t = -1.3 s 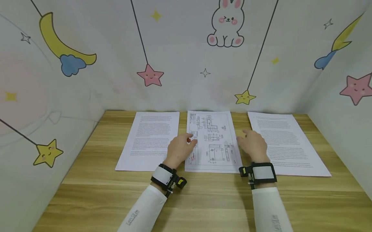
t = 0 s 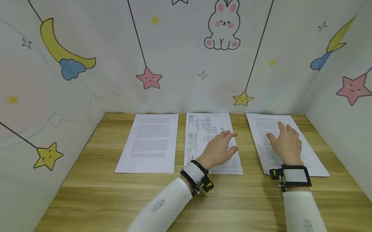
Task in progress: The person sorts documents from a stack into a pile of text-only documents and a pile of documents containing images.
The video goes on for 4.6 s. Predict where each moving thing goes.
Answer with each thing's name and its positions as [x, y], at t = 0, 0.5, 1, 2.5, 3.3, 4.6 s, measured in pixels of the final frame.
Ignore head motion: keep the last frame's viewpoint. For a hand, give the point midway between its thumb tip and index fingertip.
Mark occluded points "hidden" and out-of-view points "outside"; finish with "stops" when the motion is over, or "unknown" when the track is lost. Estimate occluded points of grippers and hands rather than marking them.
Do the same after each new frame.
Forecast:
text-only paper sheet: [283, 142] [283, 142] [283, 142] [279, 142] [274, 141] [260, 138]
left hand: [232, 140] [241, 148] [250, 159] [260, 152] [254, 150] [243, 141]
right hand: [269, 128] [281, 134] [288, 139] [289, 143] [287, 142] [280, 136]

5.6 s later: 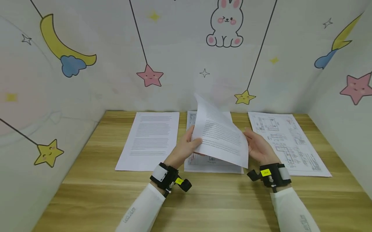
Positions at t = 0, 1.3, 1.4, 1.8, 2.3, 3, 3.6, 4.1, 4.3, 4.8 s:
text-only paper sheet: [219, 135] [176, 131] [173, 130] [161, 130] [153, 133] [150, 137] stops
left hand: [198, 130] [152, 129] [149, 129] [138, 130] [130, 133] [127, 136] [127, 138] [126, 136] [125, 134] [131, 127]
right hand: [238, 128] [195, 125] [191, 126] [180, 127] [170, 133] [165, 146] [166, 149] [167, 148] [172, 146] [190, 136]

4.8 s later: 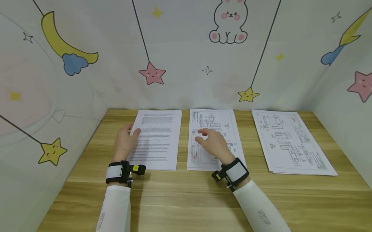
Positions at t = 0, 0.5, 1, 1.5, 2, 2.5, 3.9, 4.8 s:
left hand: [134, 125] [144, 120] [181, 118] [213, 125] [236, 141] [251, 149] [260, 148] [261, 147]
right hand: [193, 134] [224, 125] [246, 119] [264, 118] [282, 124] [296, 131] [294, 142] [291, 142]

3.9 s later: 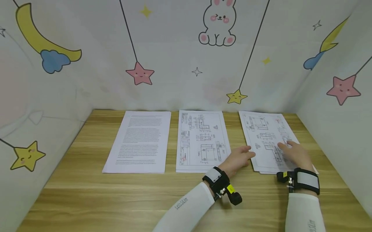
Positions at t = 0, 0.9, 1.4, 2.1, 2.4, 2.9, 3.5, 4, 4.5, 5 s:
technical drawing sheet with red mark: [271, 141] [270, 141] [270, 140] [269, 140] [269, 140] [263, 133] [245, 125] [225, 123] [214, 122] [207, 126]
left hand: [248, 149] [249, 148] [253, 152] [250, 150] [249, 149] [238, 144] [219, 139] [199, 138] [189, 135] [182, 136]
right hand: [280, 143] [277, 142] [276, 141] [275, 139] [275, 139] [280, 134] [266, 123] [241, 123] [231, 123] [224, 127]

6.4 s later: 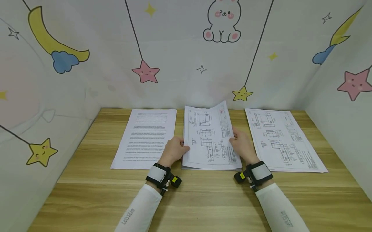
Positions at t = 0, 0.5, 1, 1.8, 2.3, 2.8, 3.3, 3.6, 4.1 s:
left hand: [185, 145] [185, 146] [184, 146] [200, 137] [225, 142] [239, 146] [247, 148] [250, 149] [250, 147]
right hand: [227, 131] [227, 137] [227, 138] [237, 129] [251, 125] [265, 126] [278, 128] [285, 132] [289, 140]

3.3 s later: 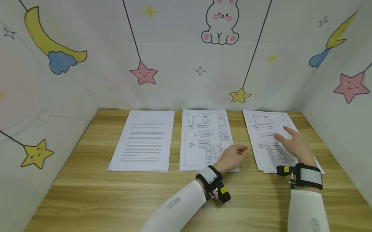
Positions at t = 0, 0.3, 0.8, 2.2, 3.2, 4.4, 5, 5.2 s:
technical drawing sheet: [279, 140] [279, 140] [279, 140] [271, 138] [265, 136] [224, 121] [216, 120] [212, 123]
left hand: [244, 150] [248, 150] [248, 148] [252, 147] [242, 146] [200, 139] [189, 134] [187, 134]
right hand: [275, 130] [282, 133] [287, 141] [282, 141] [280, 135] [243, 119] [229, 122] [227, 125]

